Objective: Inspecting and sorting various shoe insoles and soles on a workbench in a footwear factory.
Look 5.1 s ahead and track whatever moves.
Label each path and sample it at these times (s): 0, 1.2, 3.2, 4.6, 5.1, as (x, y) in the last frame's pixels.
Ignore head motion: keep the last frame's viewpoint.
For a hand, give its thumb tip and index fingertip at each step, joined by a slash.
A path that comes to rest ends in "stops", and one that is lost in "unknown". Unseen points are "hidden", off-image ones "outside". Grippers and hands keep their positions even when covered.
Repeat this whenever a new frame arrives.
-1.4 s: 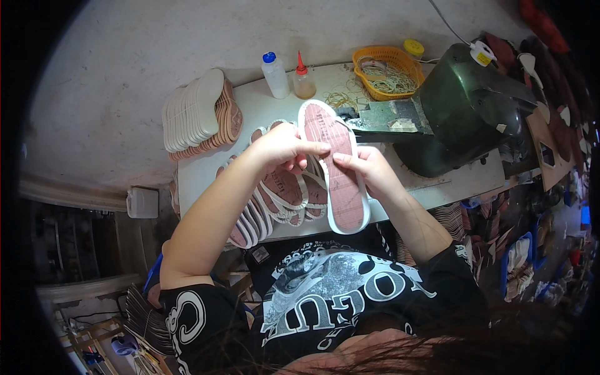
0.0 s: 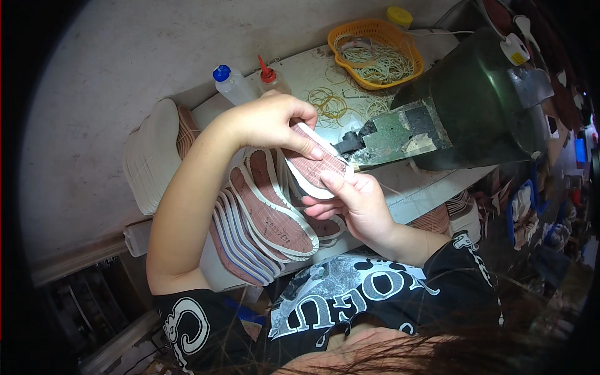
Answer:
pink insole with white edging: (314, 164) (349, 201) (299, 232) (254, 212) (242, 224)
pink insole with white edging: (230, 255) (230, 255) (230, 255) (229, 259) (265, 263)
left hand: (317, 160)/(305, 138) (322, 149)/(298, 184) (296, 227)/(296, 234) (227, 238)/(215, 241) (270, 253)/(252, 219)
right hand: (329, 174)/(312, 181) (377, 210)/(360, 211) (330, 224)/(326, 225) (285, 227)/(279, 187) (314, 256)/(305, 244)

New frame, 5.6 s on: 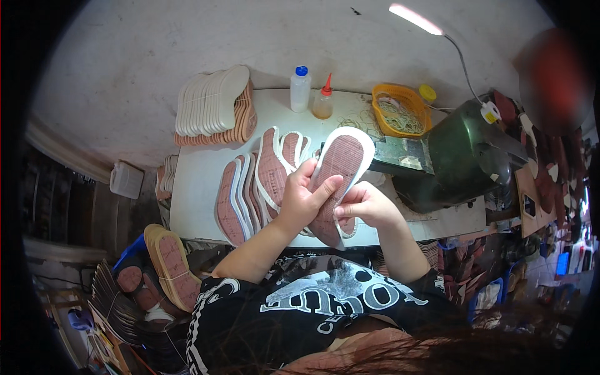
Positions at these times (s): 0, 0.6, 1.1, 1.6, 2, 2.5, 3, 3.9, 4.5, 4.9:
pink insole with white edging: (336, 186) (339, 166) (344, 157) (339, 150) (331, 145) (308, 166) (346, 192) (342, 161) (342, 150) (316, 151)
left hand: (338, 181)/(331, 174) (341, 140)/(329, 126) (351, 129)/(328, 123) (357, 130)/(352, 105) (343, 148)/(333, 135) (339, 157)/(313, 156) (347, 152)/(323, 178) (339, 131)/(316, 141) (340, 148)/(341, 138) (333, 152)/(322, 150)
right hand: (337, 211)/(332, 209) (345, 192)/(337, 185) (344, 202)/(337, 198) (340, 174)/(325, 180) (346, 160)/(329, 166) (353, 157)/(336, 159) (345, 185)/(337, 179) (337, 197)/(325, 200) (344, 159)/(330, 161) (351, 155)/(331, 156)

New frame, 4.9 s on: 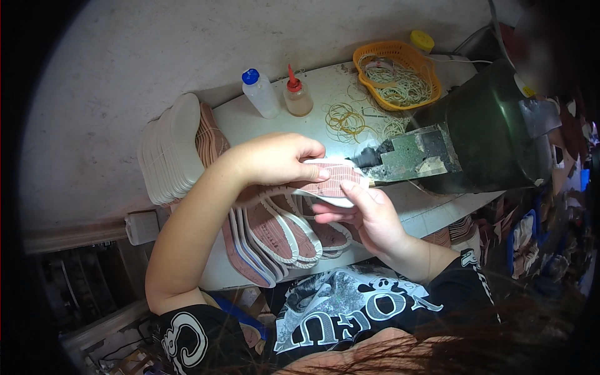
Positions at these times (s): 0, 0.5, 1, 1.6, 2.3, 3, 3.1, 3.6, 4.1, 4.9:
pink insole with white edging: (305, 182) (338, 234) (347, 239) (353, 195) (312, 299) (339, 322) (340, 323) (343, 313) (346, 310) (348, 299)
left hand: (326, 179)/(312, 176) (345, 190)/(333, 211) (342, 185)/(328, 209) (336, 143)/(316, 171) (319, 304)/(333, 255) (364, 327)/(348, 301) (365, 329)/(349, 305) (367, 316)/(346, 293) (368, 309)/(352, 295) (364, 317)/(342, 270)
right hand: (349, 181)/(325, 182) (354, 197)/(337, 202) (353, 216)/(335, 217) (373, 207)/(357, 207) (357, 283)/(361, 273) (365, 317)/(358, 312) (367, 316)/(364, 315) (363, 305)/(351, 310) (369, 302)/(360, 295) (366, 302)/(360, 271)

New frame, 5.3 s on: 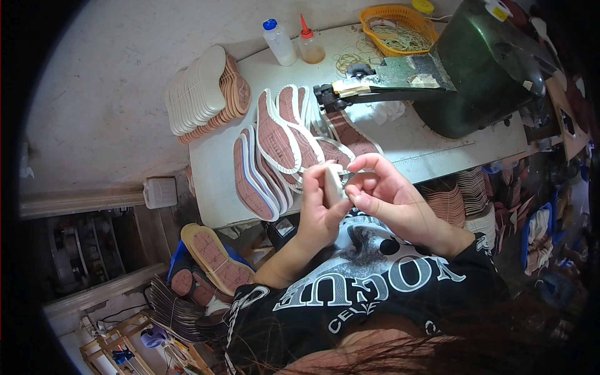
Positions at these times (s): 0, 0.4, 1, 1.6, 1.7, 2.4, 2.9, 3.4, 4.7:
pink insole with white edging: (334, 187) (339, 198) (343, 202) (344, 207) (344, 209) (317, 183) (321, 180) (343, 185) (337, 177)
left hand: (354, 210)/(333, 168) (356, 222)/(338, 174) (361, 228)/(344, 180) (360, 238)/(344, 182) (360, 240)/(343, 184) (285, 167)/(329, 139) (302, 181)/(332, 142) (365, 209)/(339, 157) (358, 195)/(335, 156)
right hand: (359, 200)/(351, 167) (379, 182)/(366, 183) (389, 193)/(383, 199) (405, 217)/(397, 215) (404, 218)/(397, 218) (385, 186)/(357, 178) (366, 196)/(355, 184) (365, 180)/(357, 178) (365, 175)/(361, 149)

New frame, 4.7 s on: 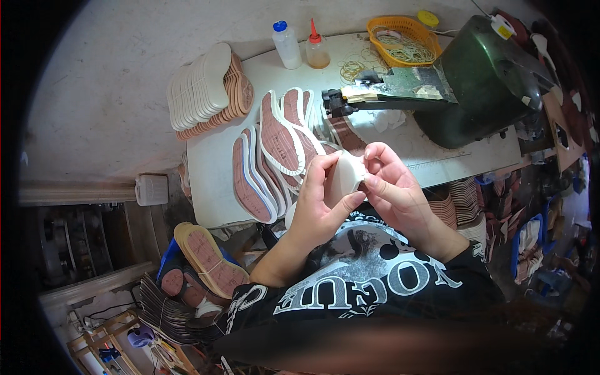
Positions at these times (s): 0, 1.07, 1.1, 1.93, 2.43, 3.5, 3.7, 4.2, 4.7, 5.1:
pink insole with white edging: (345, 179) (290, 143) (294, 148) (290, 111) stops
left hand: (363, 198)/(341, 160) (259, 98)/(257, 93) (264, 99)/(252, 94) (329, 165)/(320, 142) (334, 167)/(323, 152) (328, 160)/(323, 167) (315, 153)/(322, 162) (317, 157)/(318, 149) (315, 149)/(309, 151) (311, 133)/(312, 147)
right hand: (372, 178)/(368, 154) (363, 186)/(354, 184) (360, 187)/(352, 184) (374, 164)/(330, 150) (382, 176)/(334, 150) (374, 193)/(333, 164) (372, 191)/(336, 156) (373, 178)/(332, 145) (374, 172)/(322, 144) (359, 166)/(317, 139)

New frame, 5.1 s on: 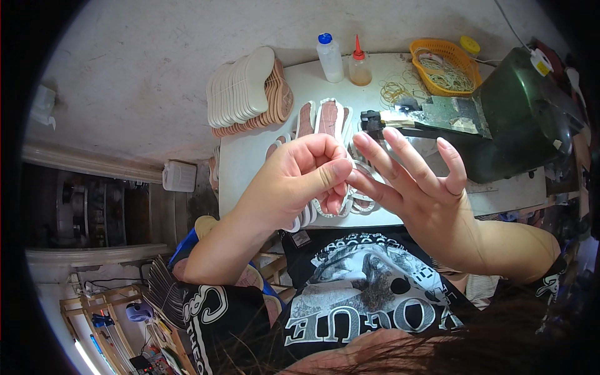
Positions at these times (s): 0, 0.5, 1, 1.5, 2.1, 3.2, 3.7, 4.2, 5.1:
pink insole with white edging: (328, 124) (328, 124) (328, 124) (328, 124) (328, 124) (328, 124) (326, 159) (319, 164) (363, 110)
left hand: (345, 158)/(345, 170) (326, 158)/(341, 164) (345, 162)/(342, 158) (348, 155)/(345, 165) (348, 192)/(365, 190) (351, 191)/(351, 184) (312, 132)/(302, 134) (318, 154)/(323, 151) (375, 116)/(366, 115)
right hand: (387, 194)/(351, 164) (388, 190)/(359, 159) (393, 183)/(358, 152) (388, 198)/(353, 165) (392, 180)/(376, 183) (373, 204)/(363, 190) (344, 190)/(349, 162) (361, 166)/(350, 168) (378, 134)/(359, 137)

